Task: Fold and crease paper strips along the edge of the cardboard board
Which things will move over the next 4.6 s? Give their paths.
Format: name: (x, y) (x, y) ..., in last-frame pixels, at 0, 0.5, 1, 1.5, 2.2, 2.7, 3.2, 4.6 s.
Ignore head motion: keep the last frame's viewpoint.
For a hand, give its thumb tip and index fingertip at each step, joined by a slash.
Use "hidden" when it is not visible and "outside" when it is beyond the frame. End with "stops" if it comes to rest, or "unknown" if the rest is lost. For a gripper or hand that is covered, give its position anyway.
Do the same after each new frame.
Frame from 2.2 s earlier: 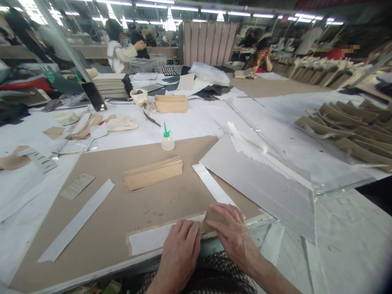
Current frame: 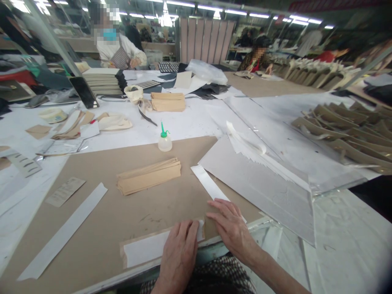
tan strip with white backing: (161, 244) (161, 244) (162, 244) (161, 244) (160, 243) (167, 239) (164, 240) (167, 238)
left hand: (192, 235)/(199, 223) (194, 236)/(200, 229) (194, 237)/(201, 225) (194, 236)/(201, 227) (187, 234)/(189, 224) (122, 246)/(121, 246) (121, 248)/(123, 239) (112, 271)/(123, 259)
right hand: (219, 218)/(207, 218) (215, 231)/(201, 227) (218, 226)/(205, 223) (214, 227)/(203, 223) (219, 220)/(207, 222) (154, 263)/(137, 261) (149, 262)/(134, 259) (141, 266)/(124, 263)

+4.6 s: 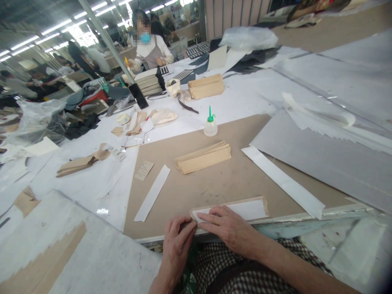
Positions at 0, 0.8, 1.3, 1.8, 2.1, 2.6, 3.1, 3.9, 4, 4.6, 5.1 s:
left hand: (190, 229)/(196, 223) (190, 234)/(199, 221) (190, 236)/(202, 227) (189, 228)/(197, 218) (190, 227)/(198, 218) (191, 214)/(194, 212) (193, 216)/(196, 214) (193, 220)/(197, 215) (193, 221)/(199, 216) (195, 222)/(201, 216) (196, 226)/(202, 219)
right hand: (213, 230)/(199, 226) (215, 232)/(201, 227) (214, 232)/(199, 224) (216, 231)/(199, 224) (210, 228)/(198, 218) (209, 230)/(198, 216) (209, 228)/(198, 216) (210, 228)/(197, 216) (210, 228)/(197, 216) stops

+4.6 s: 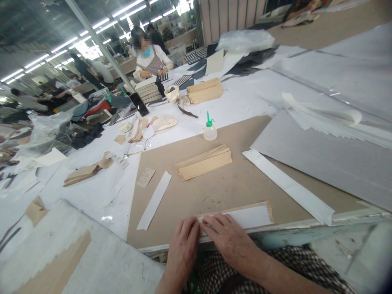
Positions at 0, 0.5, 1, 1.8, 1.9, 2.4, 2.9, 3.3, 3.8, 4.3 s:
tan strip with white backing: (236, 218) (236, 219) (234, 221) (221, 225) (220, 224) (220, 225) (220, 225) (220, 225) (226, 225) (237, 224)
left hand: (197, 230)/(203, 224) (197, 234)/(204, 228) (197, 232)/(192, 214) (190, 230)/(189, 224) (188, 224)/(188, 225) (187, 221)/(191, 224) (192, 235)/(195, 227) (194, 226)/(198, 222) (205, 229)/(211, 220) (215, 230)/(221, 218)
right hand: (211, 236)/(200, 224) (212, 236)/(200, 227) (211, 230)/(207, 221) (205, 223)/(199, 223) (205, 222)/(200, 222) (201, 219)/(197, 220) (205, 222)/(200, 222) (219, 219)/(213, 219) (226, 219)/(221, 217) (244, 217)/(238, 216)

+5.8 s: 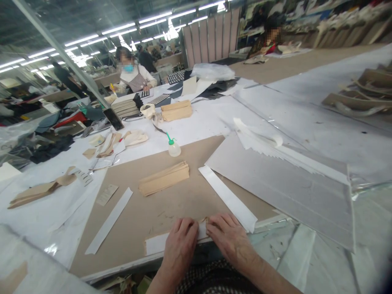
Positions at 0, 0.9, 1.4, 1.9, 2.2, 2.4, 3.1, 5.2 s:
tan strip with white backing: (175, 237) (175, 239) (172, 239) (177, 242) (172, 252) (190, 249) (192, 276) (177, 224)
left hand: (195, 231)/(199, 227) (199, 233)/(207, 222) (193, 236)/(202, 224) (196, 244)/(198, 227) (193, 246)/(198, 242) (196, 250)/(197, 237) (180, 257)/(185, 254) unknown
right hand: (209, 230)/(206, 229) (217, 231)/(207, 220) (214, 239)/(203, 223) (223, 234)/(207, 219) (222, 238)/(209, 219) (210, 247)/(204, 236) (198, 249)/(193, 258) (219, 199)/(214, 204)

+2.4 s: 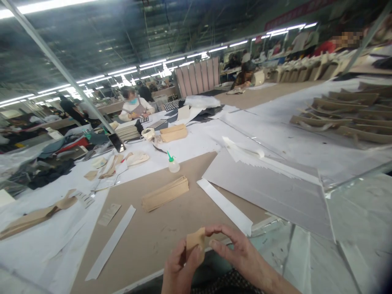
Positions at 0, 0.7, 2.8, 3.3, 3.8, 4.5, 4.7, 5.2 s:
tan strip with white backing: (195, 247) (199, 260) (183, 226) (175, 234) (161, 252) (165, 250) (164, 248) (163, 247)
left hand: (200, 246)/(200, 239) (188, 248)/(192, 242) unknown
right hand: (211, 240)/(206, 234) (202, 238)/(198, 247) (215, 200)/(212, 207) (212, 224)/(207, 213) (164, 247)/(167, 255) (167, 246)/(168, 255) (170, 244)/(166, 250) (173, 241)/(167, 247)

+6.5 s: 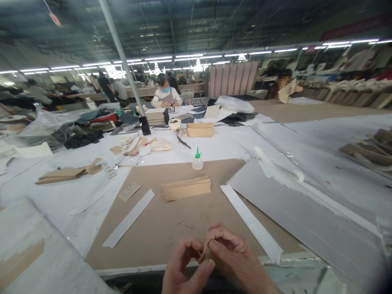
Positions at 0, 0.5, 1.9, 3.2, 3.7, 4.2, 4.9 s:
tan strip with white backing: (207, 253) (213, 259) (210, 259) hidden hidden hidden hidden
plain tan strip: hidden hidden hidden hidden outside outside (197, 236)
left hand: (209, 260)/(201, 253) (197, 251)/(210, 253) (205, 243)/(195, 233) outside outside (184, 275)/(186, 269) (166, 245)/(171, 235)
right hand: (209, 243)/(208, 253) (223, 232)/(226, 265) (214, 256)/(207, 246) unknown

